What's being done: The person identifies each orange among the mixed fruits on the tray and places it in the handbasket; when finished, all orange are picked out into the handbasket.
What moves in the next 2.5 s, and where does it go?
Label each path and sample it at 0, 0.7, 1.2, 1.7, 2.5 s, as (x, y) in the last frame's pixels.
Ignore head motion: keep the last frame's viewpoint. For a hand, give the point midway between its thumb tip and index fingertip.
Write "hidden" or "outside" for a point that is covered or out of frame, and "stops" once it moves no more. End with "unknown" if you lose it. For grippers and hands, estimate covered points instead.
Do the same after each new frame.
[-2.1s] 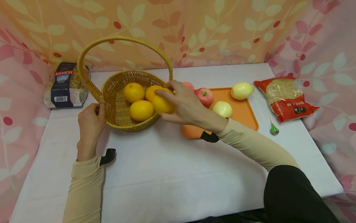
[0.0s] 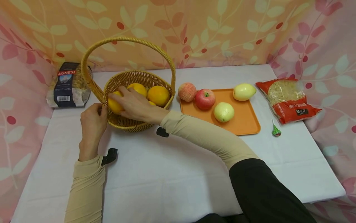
right hand: (111, 103) (114, 106) (116, 103) (116, 103) (131, 101)

